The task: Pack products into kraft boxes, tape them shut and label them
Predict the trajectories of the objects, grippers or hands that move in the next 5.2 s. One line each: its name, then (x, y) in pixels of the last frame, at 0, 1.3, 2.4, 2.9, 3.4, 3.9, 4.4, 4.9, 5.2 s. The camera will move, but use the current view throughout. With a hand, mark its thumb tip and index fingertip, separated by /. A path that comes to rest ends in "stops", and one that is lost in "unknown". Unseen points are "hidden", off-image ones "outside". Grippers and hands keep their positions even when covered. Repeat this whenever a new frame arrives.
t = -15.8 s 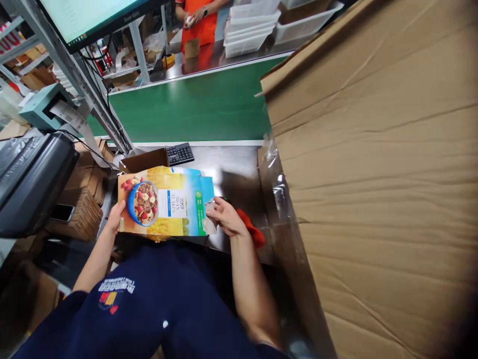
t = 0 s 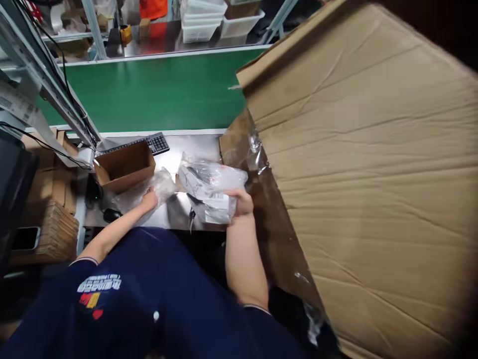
clear plastic bag: (205, 187) (166, 200) (143, 173) (149, 177) (149, 176) (144, 161) (160, 194) (195, 186) (192, 173)
small brown cardboard piece: hidden (183, 179) (187, 179) (189, 160) (162, 172) (171, 167) hidden hidden hidden
left hand: (165, 195)/(164, 190) (147, 202)/(137, 211) (119, 169)/(117, 153) (128, 159)/(126, 162) (127, 149)/(131, 153) (122, 116)/(126, 120) (126, 164)/(129, 146) (164, 171)/(166, 171) (157, 193)/(153, 188)

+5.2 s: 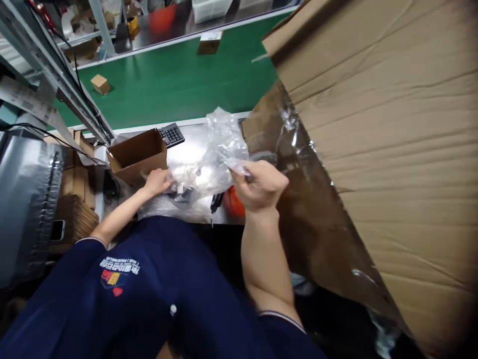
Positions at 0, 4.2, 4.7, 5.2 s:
clear plastic bag: (213, 160) (219, 174) (177, 133) (156, 140)
left hand: (174, 184)/(170, 179) (166, 169)/(170, 174) (155, 148)/(154, 155) (125, 133)/(123, 157)
right hand: (233, 165)/(235, 172) (231, 133)/(229, 122) (208, 138)/(201, 118) (184, 157)/(206, 162)

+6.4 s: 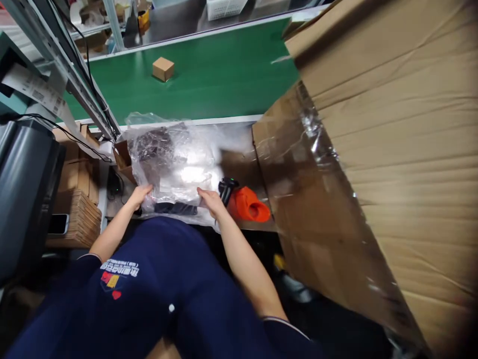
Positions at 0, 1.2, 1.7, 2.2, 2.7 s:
clear plastic bag: (172, 165) (180, 185) (182, 187) (193, 194) (189, 199)
long black product: (176, 208) (180, 215) (182, 217) (191, 220) (185, 222)
left hand: (154, 186)/(151, 194) (160, 203)/(158, 200) (157, 195)/(162, 201) (174, 198)/(173, 197) (159, 189)/(161, 202)
right hand: (195, 189)/(192, 195) (208, 214)/(209, 218) (204, 208)/(204, 213) (218, 224)/(219, 230) (213, 213)/(207, 215)

